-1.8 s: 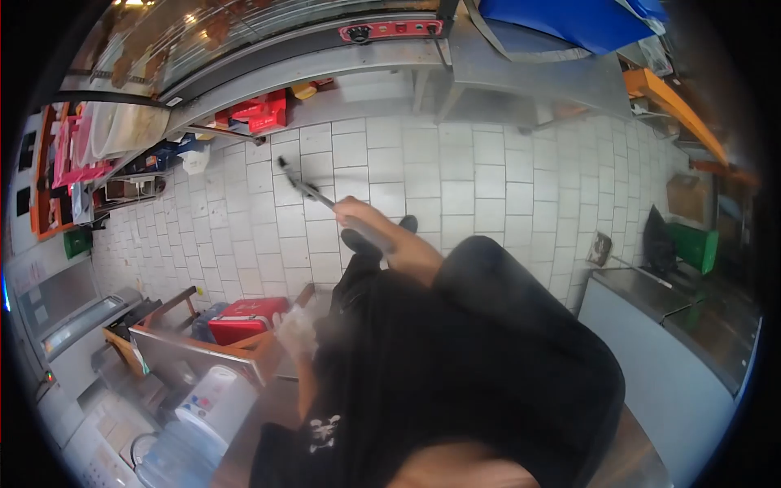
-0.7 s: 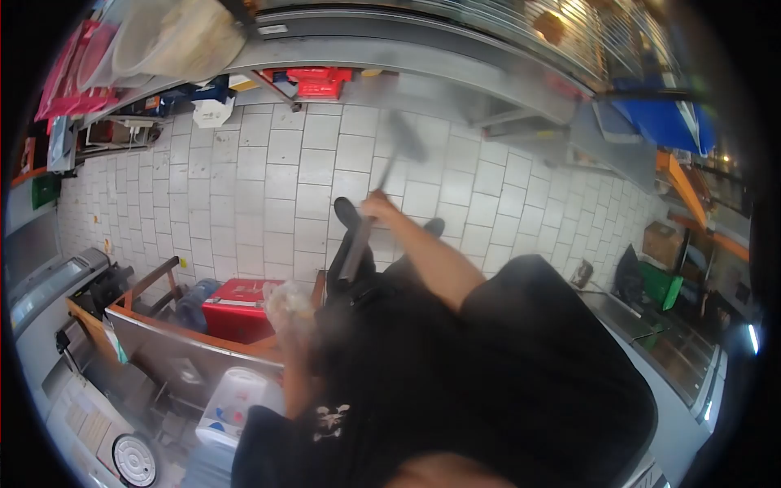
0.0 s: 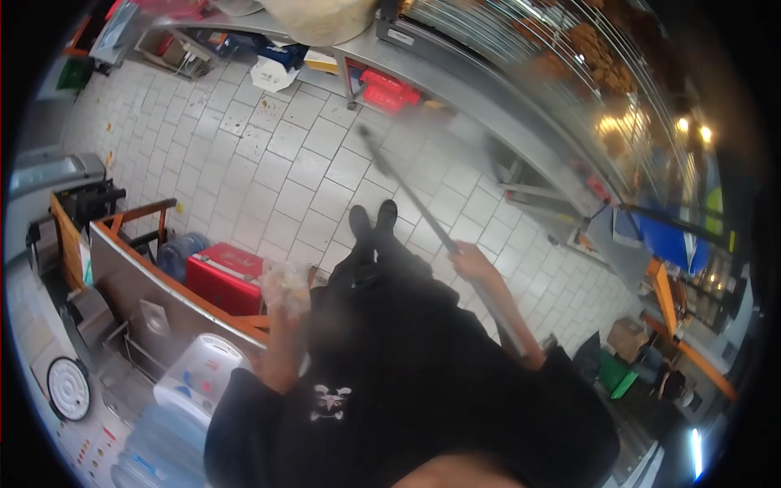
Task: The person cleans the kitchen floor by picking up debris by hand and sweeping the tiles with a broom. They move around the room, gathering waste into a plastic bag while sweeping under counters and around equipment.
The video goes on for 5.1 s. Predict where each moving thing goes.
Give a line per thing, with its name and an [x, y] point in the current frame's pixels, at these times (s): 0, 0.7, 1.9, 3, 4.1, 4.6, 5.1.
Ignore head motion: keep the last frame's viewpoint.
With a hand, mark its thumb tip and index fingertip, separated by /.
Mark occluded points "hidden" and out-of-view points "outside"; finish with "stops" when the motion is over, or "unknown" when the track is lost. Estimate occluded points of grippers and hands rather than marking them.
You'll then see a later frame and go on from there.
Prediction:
broom with grey handle and black bristles: [430, 220] [357, 164] [235, 160] [188, 162] [162, 130] [203, 193] [189, 202]
crumpled clear plastic bag with waste: [287, 288] [242, 306] [235, 278] [236, 264] [327, 233] [326, 246] [294, 231]
left hand: [286, 278]/[273, 259] [231, 290]/[231, 287] [225, 267]/[225, 267] [226, 263]/[230, 265] [319, 244]/[324, 244] [322, 255]/[317, 250] [288, 247]/[291, 248]
right hand: [446, 253]/[446, 248] [337, 193]/[340, 192] [232, 166]/[230, 164] [192, 143]/[200, 139] [176, 113]/[177, 112] [191, 164]/[198, 167] [183, 177]/[185, 181]

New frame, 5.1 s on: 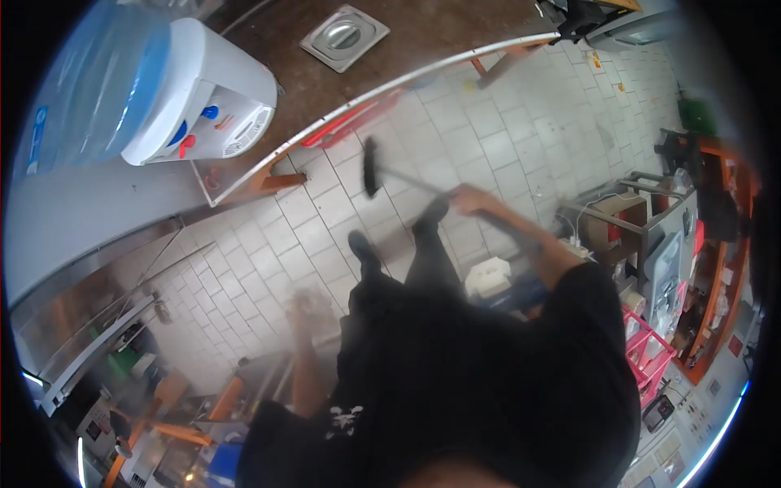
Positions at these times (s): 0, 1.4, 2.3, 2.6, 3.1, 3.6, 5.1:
broom with grey handle and black bristles: [433, 190] [511, 140] [528, 119] [549, 161] [540, 163] [596, 131] [587, 199]
crumpled clear plastic bag with waste: [311, 314] [332, 279] [326, 261] [349, 242] [352, 199] [402, 193] [589, 77]
left hand: [302, 299]/[302, 293] [322, 277]/[321, 268] [326, 248]/[316, 239] [348, 232]/[343, 219] [349, 184]/[346, 180] [395, 186]/[387, 178] [598, 76]/[589, 71]
right hand: [460, 212]/[455, 207] [533, 151]/[530, 158] [535, 130]/[532, 134] [559, 182]/[558, 185] [554, 177]/[546, 175] [600, 155]/[600, 154] [579, 214]/[566, 217]

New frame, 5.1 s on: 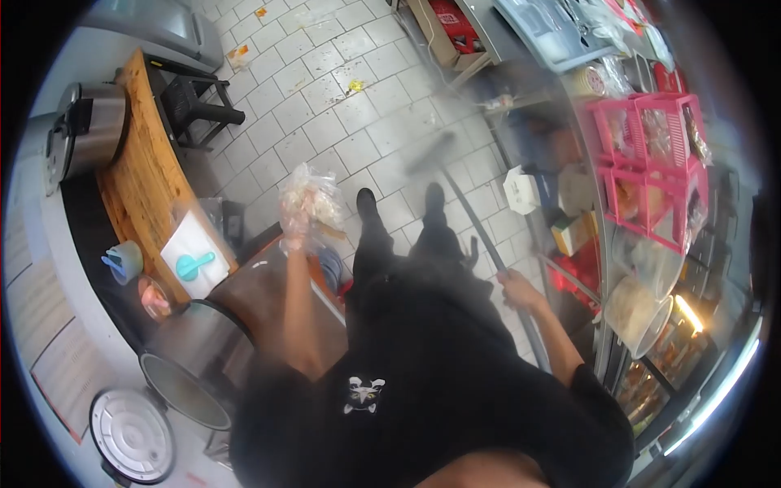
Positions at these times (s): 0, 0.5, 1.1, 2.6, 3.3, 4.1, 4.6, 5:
broom with grey handle and black bristles: [478, 226] [417, 181] [395, 267] [487, 319] [504, 331] [476, 354] [492, 363] [497, 364]
crumpled clear plastic bag with waste: [312, 201] [296, 214] [305, 181] [483, 293] [491, 291] [493, 311] [494, 315] [497, 316]
left hand: [307, 194]/[301, 191] [295, 206]/[286, 204] [309, 171]/[309, 165] [483, 295]/[489, 295] [491, 293]/[497, 292] [493, 314]/[499, 314] [497, 319]/[502, 318] [500, 320]/[503, 318]
right hand: [500, 274]/[500, 278] [421, 200]/[424, 207] [390, 300]/[386, 309] [442, 302]/[444, 305] [477, 320]/[481, 324] [445, 339]/[448, 344] [461, 352]/[465, 356] [470, 355]/[473, 359]

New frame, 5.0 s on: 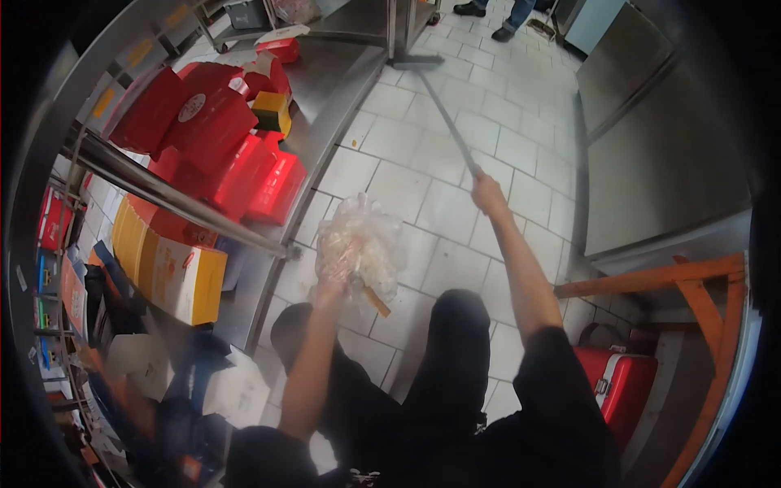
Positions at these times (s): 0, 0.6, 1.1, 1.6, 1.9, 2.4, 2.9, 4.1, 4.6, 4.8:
broom with grey handle and black bristles: [448, 121] [453, 223] [409, 198] [402, 190] [379, 147] [440, 289] [357, 189] [357, 240] [443, 263] [432, 255]
crumpled clear plastic bag with waste: [361, 248] [352, 242] [369, 276] [348, 301] [351, 321] [324, 296] [326, 330] [391, 304] [362, 295] [371, 293]
left hand: [360, 238]/[354, 228] [349, 230]/[340, 214] [363, 267]/[351, 254] [345, 297]/[336, 283] [342, 317]/[331, 305] [326, 296]/[314, 284] [328, 333]/[316, 321] [395, 302]/[383, 268] [373, 273]/[358, 243] [387, 277]/[364, 241]
right hand: [480, 185]/[480, 171] [529, 376]/[530, 351] [473, 293]/[470, 276] [452, 275]/[451, 259] [397, 187]/[395, 177] [521, 405]/[522, 407] [380, 209]/[377, 204] [426, 259]/[421, 249] [561, 337]/[557, 327] [521, 320]/[516, 307]

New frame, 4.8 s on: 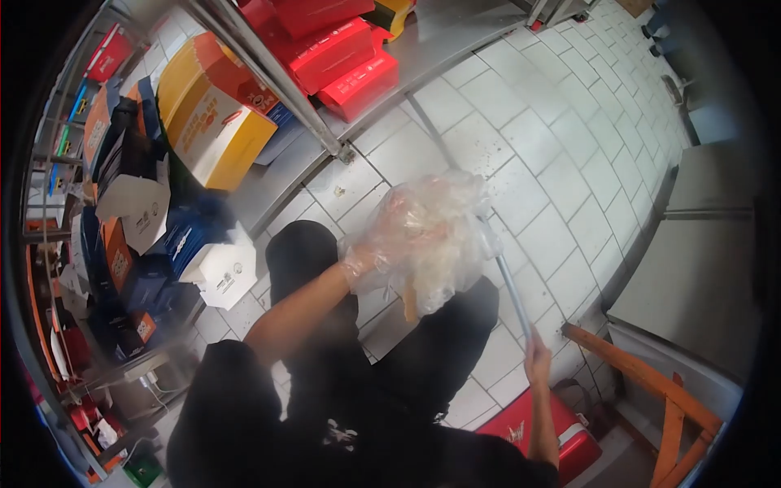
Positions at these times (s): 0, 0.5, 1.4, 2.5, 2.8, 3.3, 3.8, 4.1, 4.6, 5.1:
broom with grey handle and black bristles: [486, 228] [468, 350] [630, 226] [710, 412] outside hidden outside hidden outside hidden
crumpled clear plastic bag with waste: [425, 240] [414, 224] [191, 423] outside outside outside outside outside outside outside
left hand: [452, 234]/[444, 181] [428, 217]/[426, 170] [189, 420]/[181, 370] outside outside outside outside outside outside outside
right hand: [530, 340]/[533, 324] [479, 446]/[485, 432] [620, 335]/[619, 310] unknown

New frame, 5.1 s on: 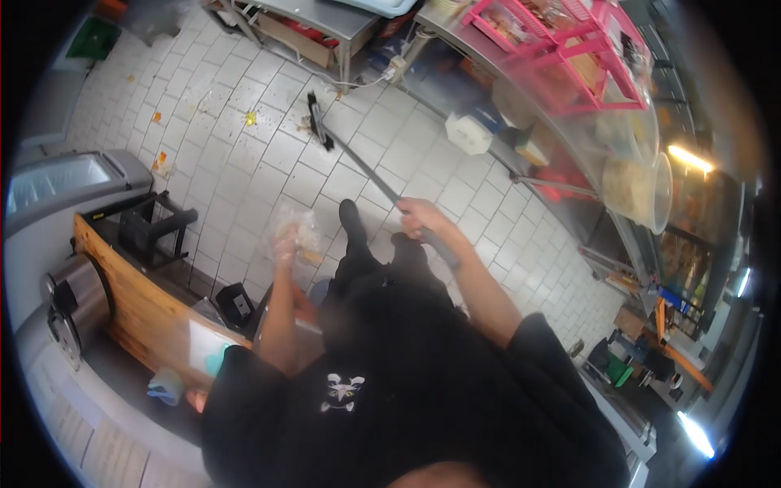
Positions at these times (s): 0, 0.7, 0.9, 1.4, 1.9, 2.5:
broom with grey handle and black bristles: [381, 184] [449, 261] [407, 248] [327, 183] [462, 239] [317, 153]
crumpled clear plastic bag with waste: [297, 238] [292, 252] [288, 260] [279, 269] [303, 232] [291, 243]
left hand: [294, 227]/[291, 228] [294, 239]/[279, 243] [289, 247]/[277, 249] [278, 255]/[272, 256] [306, 218]/[296, 221] [289, 229]/[284, 236]
right hand: [403, 205]/[397, 210] [462, 287]/[466, 290] [419, 277]/[425, 280] [363, 217]/[359, 216] [472, 285]/[472, 285] [324, 185]/[331, 188]

